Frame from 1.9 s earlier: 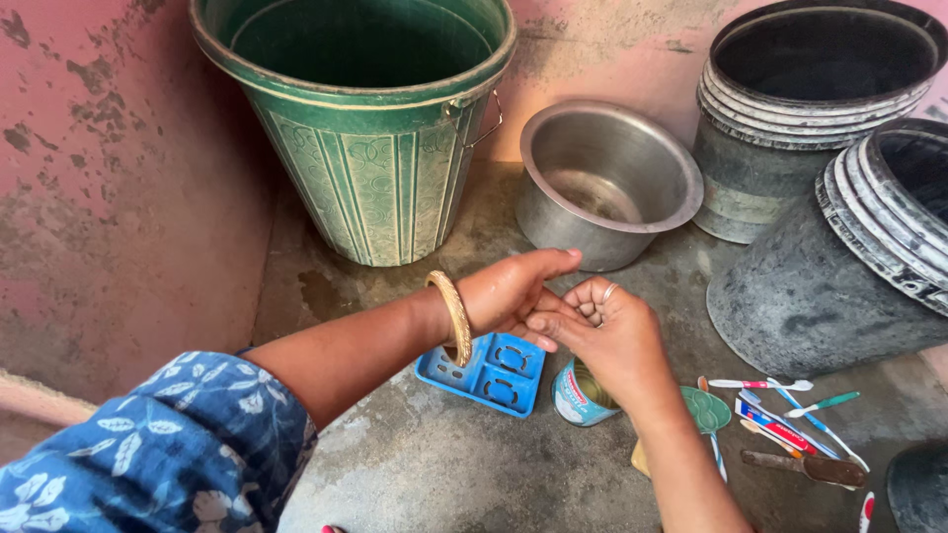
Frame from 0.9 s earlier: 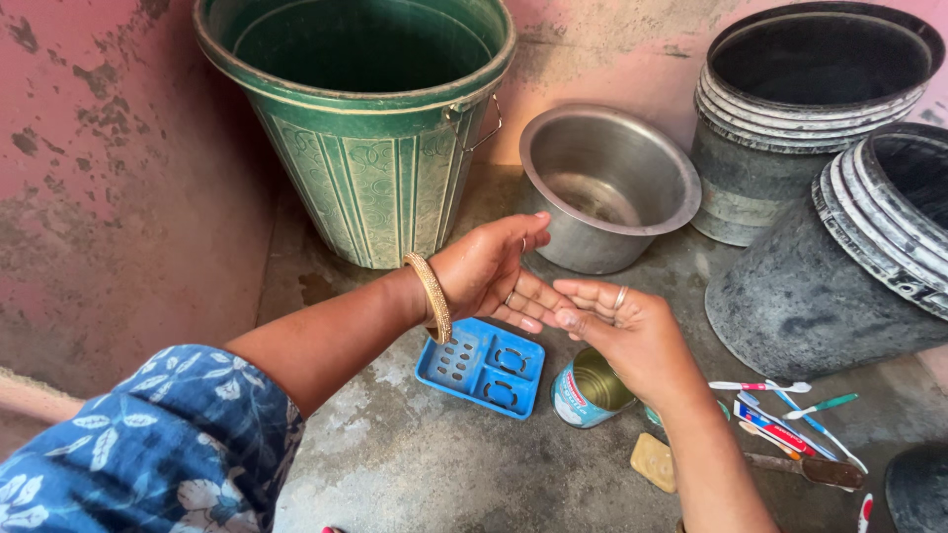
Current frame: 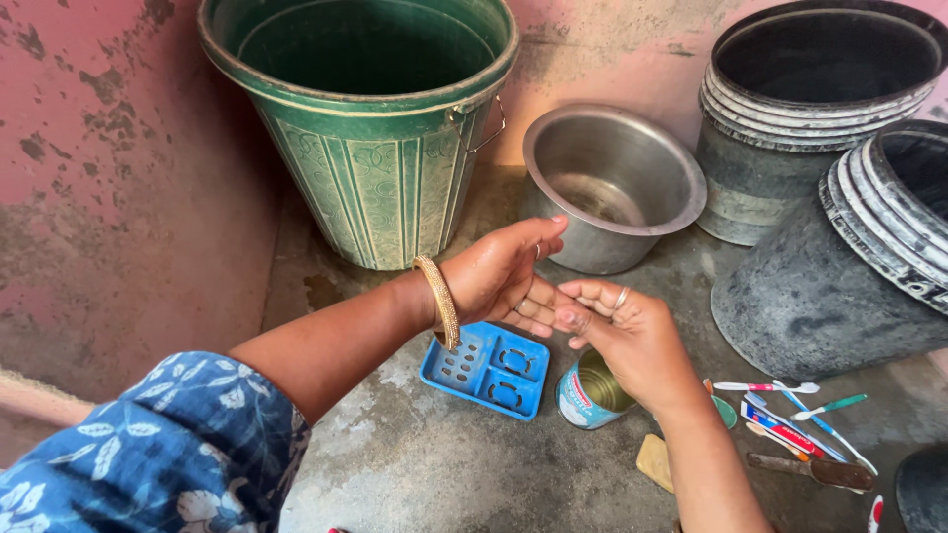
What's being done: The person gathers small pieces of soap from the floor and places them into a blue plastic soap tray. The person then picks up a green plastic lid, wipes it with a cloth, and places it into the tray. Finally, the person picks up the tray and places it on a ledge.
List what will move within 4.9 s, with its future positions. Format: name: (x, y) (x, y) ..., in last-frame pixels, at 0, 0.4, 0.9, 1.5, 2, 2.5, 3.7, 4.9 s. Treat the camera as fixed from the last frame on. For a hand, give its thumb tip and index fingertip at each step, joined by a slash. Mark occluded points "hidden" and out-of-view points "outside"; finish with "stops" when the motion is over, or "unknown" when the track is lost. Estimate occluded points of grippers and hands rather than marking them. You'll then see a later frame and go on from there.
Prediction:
tan rectangular soap bar: (655, 462) (655, 462) (655, 462) (655, 462) (655, 462) (655, 462) (655, 462) (666, 387)
open tin can with blue label: (591, 392) (591, 392) (591, 392) (591, 392) (591, 392) (591, 392) (623, 413) (665, 367)
left hand: (555, 217)/(555, 250) (540, 197)/(549, 237) (576, 272)/(590, 251) (577, 290)/(579, 305) (409, 283)/(402, 278) (332, 275)/(359, 227) (539, 386)/(544, 381) (601, 442)/(593, 441)
right hand: (567, 313)/(559, 292) (573, 292)/(572, 274) (618, 263)/(598, 283) (599, 260)/(580, 307) (572, 289)/(558, 339) (563, 297)/(548, 339) (601, 427)/(646, 371) (662, 462)/(648, 411)

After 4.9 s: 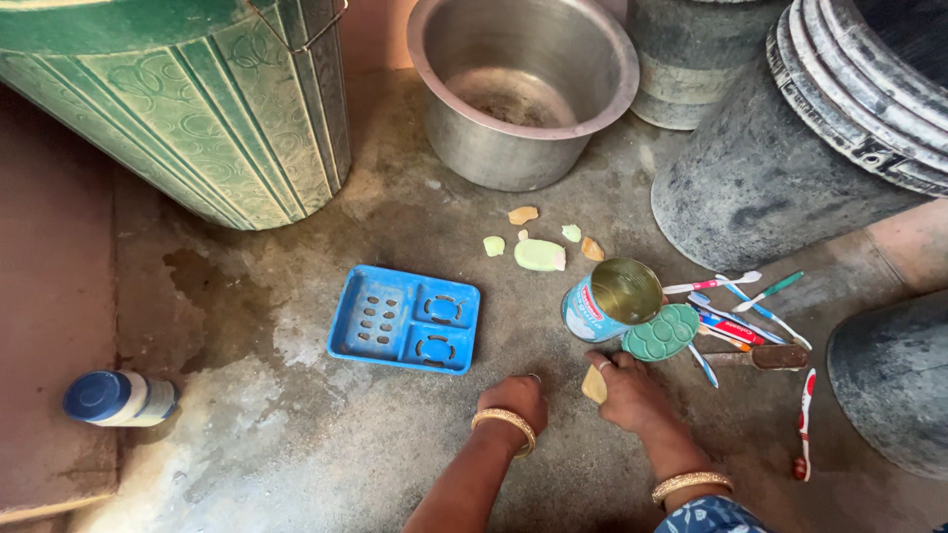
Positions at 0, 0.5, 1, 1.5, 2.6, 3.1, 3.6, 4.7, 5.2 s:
tan rectangular soap bar: (595, 383) (572, 371) (488, 366) (441, 364) (459, 379) (456, 373) (444, 373) (451, 381) (441, 378)
left hand: (540, 400)/(532, 398) (535, 361)/(538, 362) (442, 311)/(497, 280) (440, 302)/(480, 275) (473, 297)/(472, 265) (478, 308)/(472, 274) (461, 309)/(467, 269) (457, 318)/(484, 268) (439, 325)/(464, 283)
right hand: (607, 405)/(589, 353) (583, 400)/(582, 339) (532, 387)/(532, 316) (506, 370)/(508, 346) (514, 365)/(527, 343) (519, 362)/(525, 348) (528, 360)/(532, 344) (535, 346)/(537, 328) (573, 322)/(575, 304)

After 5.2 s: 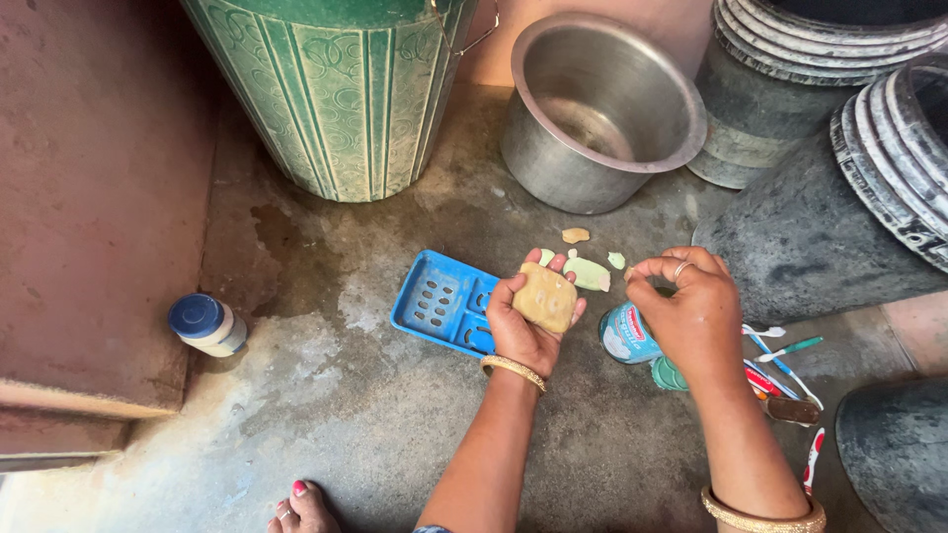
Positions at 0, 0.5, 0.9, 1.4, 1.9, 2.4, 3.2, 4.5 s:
tan rectangular soap bar: (545, 298) (528, 297) (504, 303) (441, 294) (448, 275) (448, 294) stops
left hand: (519, 275)/(539, 249) (504, 279)/(519, 257) (481, 277)/(488, 270) (438, 282)/(434, 285) (436, 290)/(425, 277) (546, 252)/(568, 259) (562, 212)/(644, 195) (542, 202)/(628, 170)
right hand: (635, 285)/(639, 271) (686, 261)/(689, 253) (692, 262)/(695, 256) (651, 269)/(657, 259) (644, 273)/(649, 261) (650, 247)/(644, 244) (668, 286)/(664, 262) (729, 309)/(658, 255)

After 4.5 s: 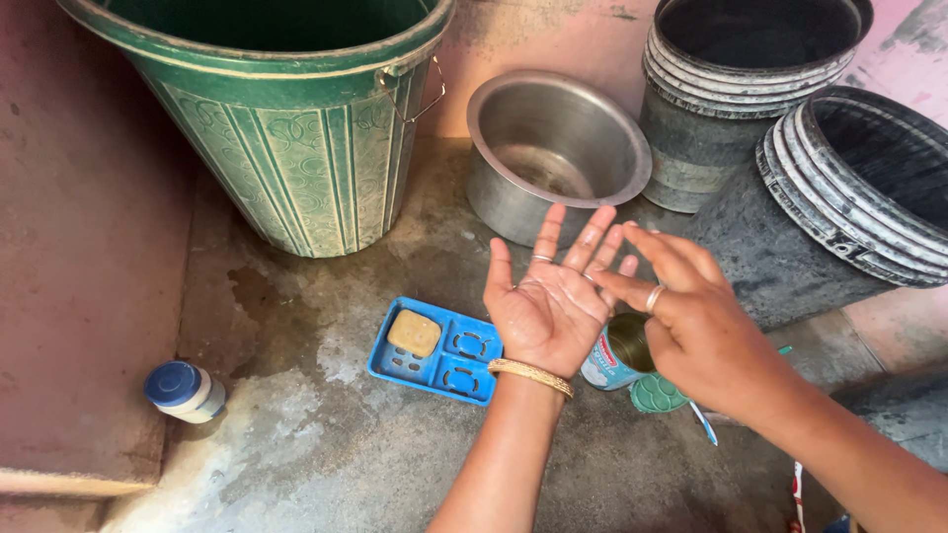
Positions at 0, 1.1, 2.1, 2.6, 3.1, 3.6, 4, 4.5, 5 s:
left hand: (492, 236)/(564, 202) (551, 231)/(623, 229) (502, 237)/(570, 213) (496, 232)/(578, 207) (507, 236)/(591, 215) (506, 234)/(592, 208) (488, 235)/(570, 199) (497, 235)/(579, 204) (497, 240)/(580, 209)
right hand: (661, 320)/(594, 277) (643, 277)/(634, 260) (616, 351)/(560, 309) (613, 352)/(556, 308) (626, 335)/(583, 299) (644, 333)/(583, 312) (623, 360)/(554, 320) (627, 337)/(571, 306) (632, 338)/(589, 329)

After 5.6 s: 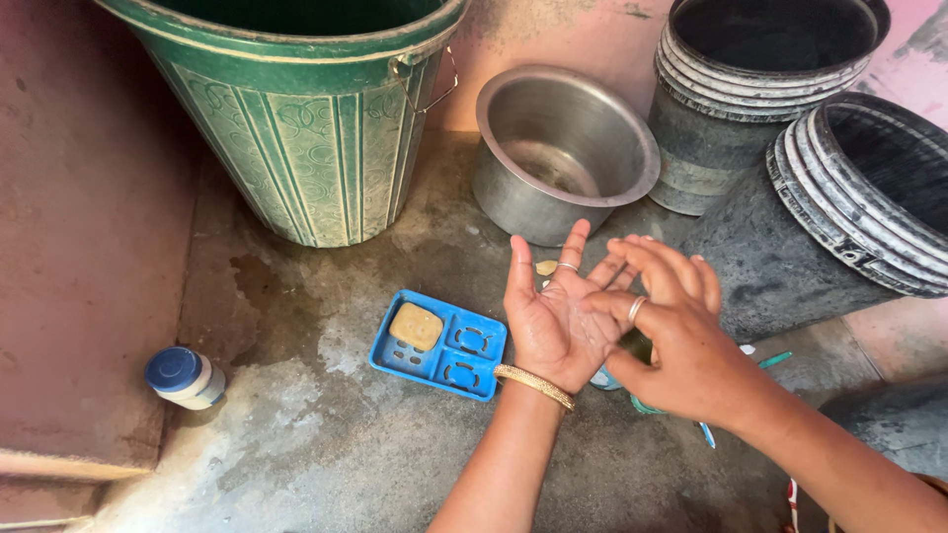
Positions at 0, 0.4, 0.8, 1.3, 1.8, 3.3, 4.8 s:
left hand: (508, 239)/(593, 218) (515, 238)/(592, 221) (507, 241)/(584, 220) (512, 240)/(591, 223) (490, 238)/(568, 211) (486, 238)/(563, 211) (613, 269)/(617, 259)
right hand: (614, 357)/(588, 314) (598, 352)/(593, 338) (628, 313)/(619, 297) (605, 338)/(581, 327) (615, 351)/(559, 324) (630, 339)/(582, 327) (659, 322)/(622, 279)

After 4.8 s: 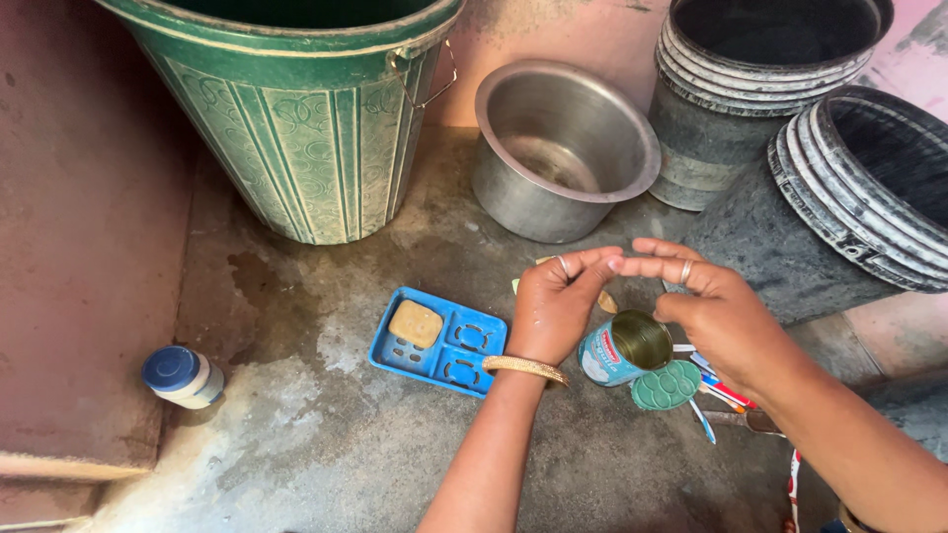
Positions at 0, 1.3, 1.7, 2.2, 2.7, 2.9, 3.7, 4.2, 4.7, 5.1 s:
pale green oval soap: hidden (533, 268) (533, 268) (533, 268) (533, 268) (518, 273) (496, 272) (483, 281) (442, 307) (444, 310)
left hand: (614, 263)/(618, 253) (535, 322)/(543, 324) (532, 317)/(544, 321) (551, 330)/(552, 327) (515, 365)/(505, 348) (510, 368)/(499, 346) (510, 363)/(498, 349) (511, 367)/(500, 350) (522, 365)/(501, 342) (519, 358)/(491, 338)
right hand: (660, 317)/(622, 273) (585, 321)/(590, 328) (563, 301)/(553, 303) (582, 291)/(584, 281) (539, 286)/(525, 271) (538, 285)/(522, 263) (491, 271)/(486, 258) (474, 284)/(470, 273) (439, 306)/(443, 301) (459, 301)/(460, 294)

